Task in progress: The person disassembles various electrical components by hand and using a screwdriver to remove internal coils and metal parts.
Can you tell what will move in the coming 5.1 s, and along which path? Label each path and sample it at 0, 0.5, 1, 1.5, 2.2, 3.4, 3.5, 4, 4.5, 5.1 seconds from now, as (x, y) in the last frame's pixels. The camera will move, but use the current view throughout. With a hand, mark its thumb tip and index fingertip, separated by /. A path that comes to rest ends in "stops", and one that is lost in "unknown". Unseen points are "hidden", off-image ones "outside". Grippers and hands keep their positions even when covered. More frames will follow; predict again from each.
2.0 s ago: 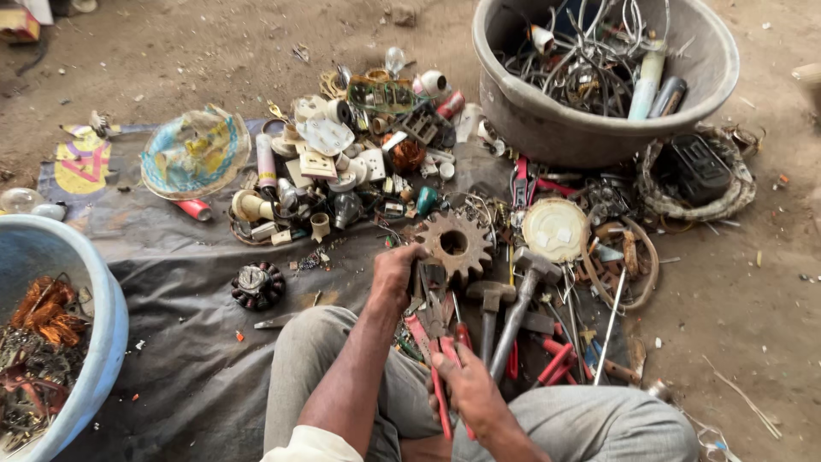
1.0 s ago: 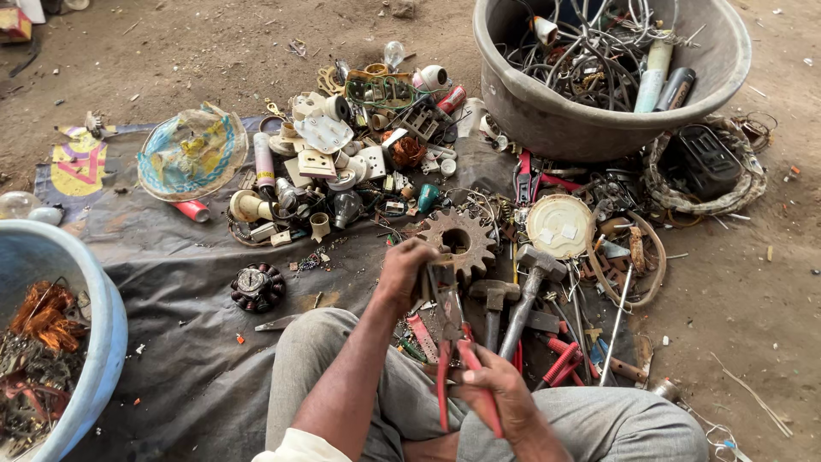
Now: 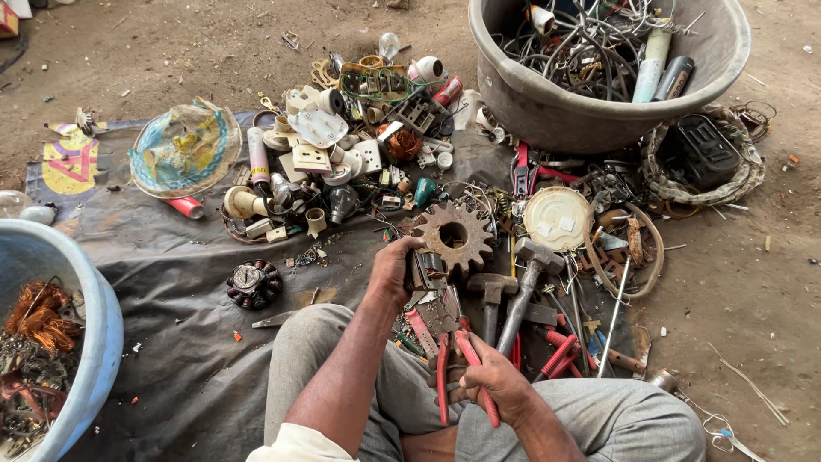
small transformer with metal core: (426, 268) (429, 278) (428, 270) (376, 233) (436, 266) (386, 234) (386, 238) (451, 279) (454, 283) (447, 278)
red-handled cutting pliers: (455, 336) (456, 343) (452, 335) (494, 327) (457, 333) (482, 396) (484, 372) (467, 354) (464, 353) (453, 348)
left hand: (419, 242)/(421, 244) (435, 253)/(434, 258) (427, 249)/(427, 249) (355, 214)/(360, 213) (427, 240)/(424, 242) (377, 211)/(382, 215) (365, 217)/(369, 215) (447, 254)/(446, 254) (440, 258)/(443, 260) (430, 253)/(433, 253)
right hand: (469, 381)/(443, 337) (465, 379)/(444, 346) (441, 350)/(444, 342) (482, 348)/(486, 336) (458, 366)/(447, 341) (477, 442)/(481, 417) (482, 410)/(476, 379) (467, 390)/(456, 359) (450, 373)/(452, 368) (441, 373)/(442, 353)

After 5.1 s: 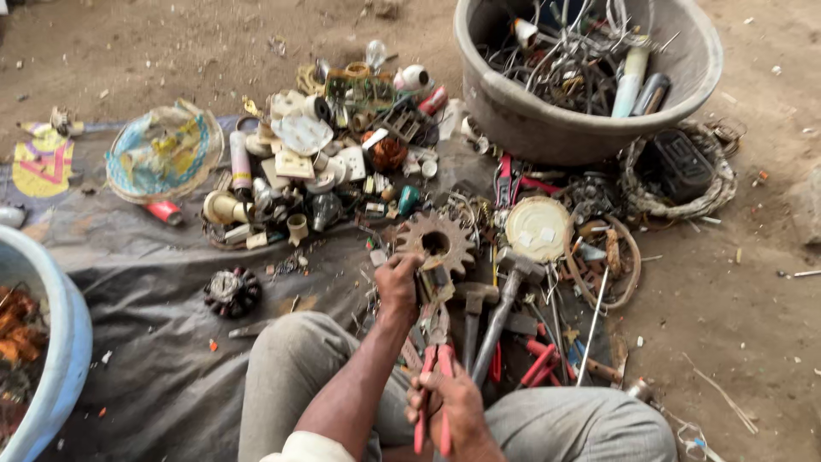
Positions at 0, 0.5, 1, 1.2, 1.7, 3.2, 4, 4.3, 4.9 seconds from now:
small transformer with metal core: (434, 280) (395, 245) (414, 251) (420, 257) (423, 260) (422, 269) stops
red-handled cutting pliers: (439, 349) (501, 331) (445, 335) (447, 323) (447, 326) (447, 339) stops
left hand: (417, 254)/(420, 254) (374, 222)/(378, 224) (402, 233)/(400, 228) (410, 237)/(407, 234) (414, 240)/(411, 235) (413, 248)/(413, 246) (414, 245)/(409, 244) (410, 249)/(410, 247) (407, 248)/(406, 247)
right hand: (426, 374)/(427, 354) (491, 356)/(490, 344) (447, 368)/(438, 351) (446, 355)/(439, 338) (449, 359)/(441, 342) (449, 372)/(448, 359) (442, 362)/(435, 343) (432, 355)/(435, 351) (439, 364)/(439, 345)

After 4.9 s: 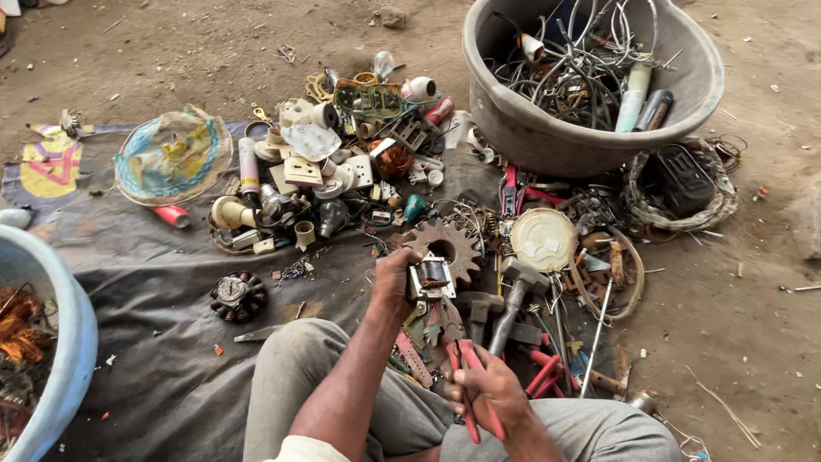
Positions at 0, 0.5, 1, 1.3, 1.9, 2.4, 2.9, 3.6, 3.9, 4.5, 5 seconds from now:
small transformer with metal core: (431, 277) (441, 275) (380, 234) (431, 265) (450, 281) (441, 283) (378, 243) (450, 275) (453, 275) (435, 253) (493, 250)
red-handled cutting pliers: (458, 346) (467, 348) (468, 375) (453, 345) (467, 354) (461, 352) (491, 366) (442, 344) stops
left hand: (418, 256)/(417, 255) (427, 255)/(423, 257) (359, 220)/(360, 222) (413, 243)/(412, 242) (445, 255)/(442, 250) (444, 257)/(431, 256) (359, 218)/(368, 225) (436, 255)/(441, 253) (425, 248)/(441, 245) (361, 208)/(360, 203) (358, 213)/(357, 208)
right hand: (450, 374)/(450, 355) (457, 379)/(458, 361) (459, 409)/(458, 394) (449, 379)/(444, 356) (456, 370)/(466, 369) (450, 379)/(455, 369) (478, 394)/(478, 376) (457, 297)/(473, 270) (443, 286)/(460, 261) (421, 280)/(444, 249) (422, 273)/(441, 241)

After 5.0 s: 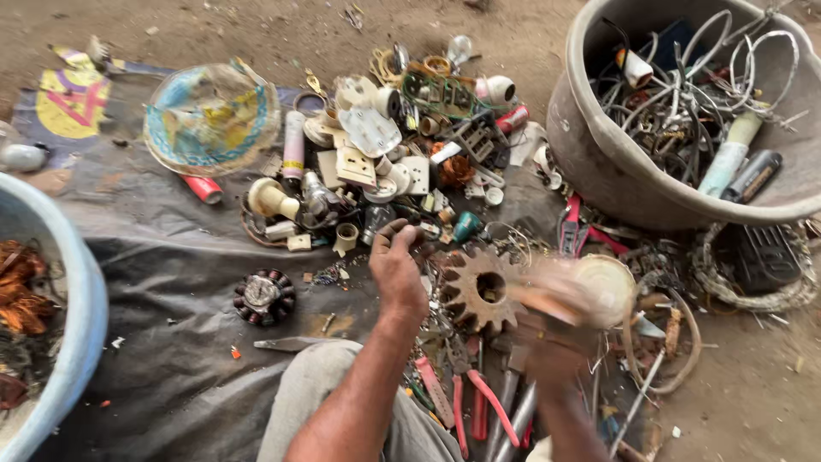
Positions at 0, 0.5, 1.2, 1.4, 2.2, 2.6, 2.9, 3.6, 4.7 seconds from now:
small transformer with metal core: (554, 305) (630, 309) (472, 302) (472, 285) (480, 296) (633, 319) (481, 295) (465, 337) (515, 391)
left hand: (408, 230)/(406, 223) (409, 230)/(406, 223) (473, 277)/(459, 274) (467, 271)/(473, 260) (428, 227)/(426, 223) (428, 236)/(426, 228) (436, 228)/(435, 225) (447, 298)/(480, 304) (515, 390)/(525, 357)
right hand: (468, 312)/(495, 281) (525, 319)/(566, 283) (462, 315)/(482, 287) (507, 307)/(518, 286) (457, 310)/(488, 277) (527, 311)/(568, 287) (467, 324)/(489, 285) (493, 401)/(529, 356) (545, 442)/(533, 395)

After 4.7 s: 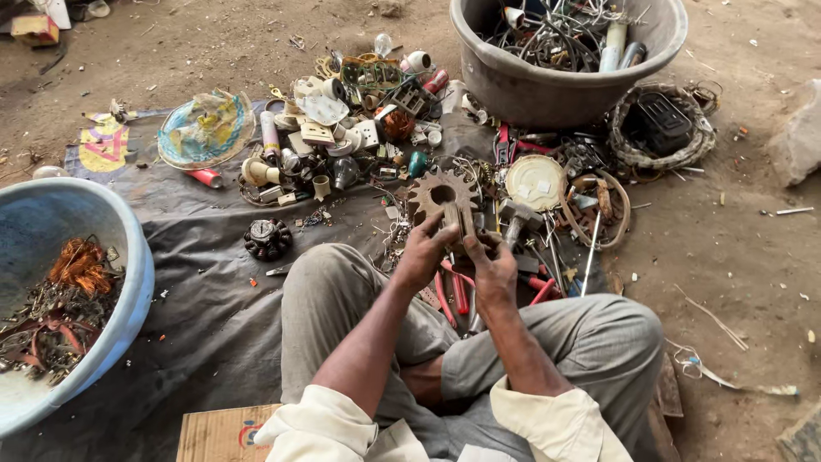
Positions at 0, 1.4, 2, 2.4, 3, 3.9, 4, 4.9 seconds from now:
small transformer with metal core: (455, 226) (366, 213) (365, 198) (367, 192) (363, 190) (377, 216) (368, 205) (380, 194)
black pincers with red grips: (543, 291) (513, 312) (535, 294) (529, 298) (562, 283) stops
small yellow-handled screwdriver: hidden hidden hidden hidden hidden (428, 247) (440, 243) (436, 302)
pink utility knife: (416, 280) (416, 280) (416, 280) (416, 280) (416, 280) (436, 255) (427, 244) (427, 244)
left hand: (455, 225)/(461, 208) (335, 190)/(350, 186) (332, 175)/(349, 168) (336, 171)/(353, 164) (328, 170)/(348, 163) (346, 192)/(364, 185) (342, 183)/(360, 178) (355, 170)/(377, 166)
right hand: (473, 238)/(473, 232) (508, 305)/(518, 307) (545, 257)/(555, 266) (532, 279)/(540, 287) (446, 281)/(441, 272) (438, 261)/(438, 242) (449, 254)/(453, 245) (456, 254)/(462, 249)

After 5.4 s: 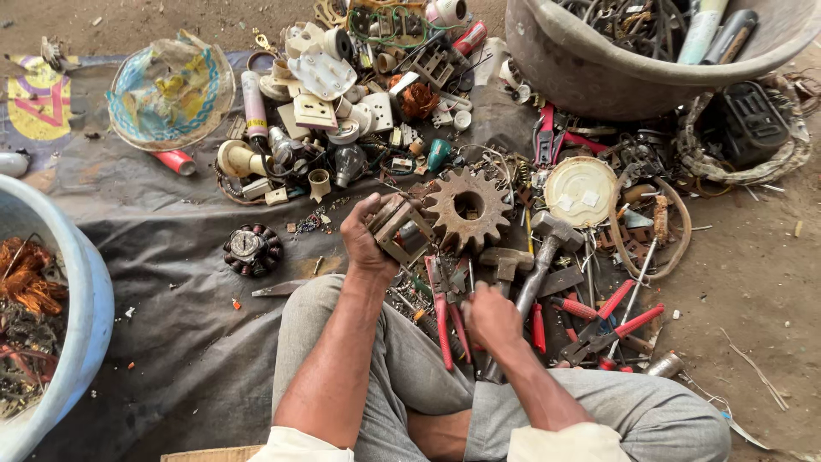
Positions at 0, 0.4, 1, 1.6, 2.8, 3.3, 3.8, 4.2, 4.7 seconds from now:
small transformer with metal core: (400, 231) (417, 235) (429, 240) (429, 236) (434, 235) (425, 229) (422, 232) (433, 234) (436, 243)
red-handled screwdriver: (473, 299) (504, 308) (480, 298) (454, 292) (480, 287) (472, 282) (478, 290) (463, 281) (455, 286)
left hand: (373, 196)/(401, 193) (386, 195)/(427, 200) (407, 197)/(449, 213) (415, 216)/(429, 210) (420, 213)/(435, 211) (397, 195)/(422, 196) (394, 197)/(426, 198) (406, 213)/(424, 206) (405, 214)/(418, 216)
right hand: (465, 302)/(474, 303) (501, 298)/(484, 284) (478, 303)/(465, 283) (455, 282)/(453, 269) (479, 282)/(463, 276) (473, 275)/(459, 273) (477, 288)/(471, 276) (462, 279)/(449, 275) (459, 269)/(445, 274)

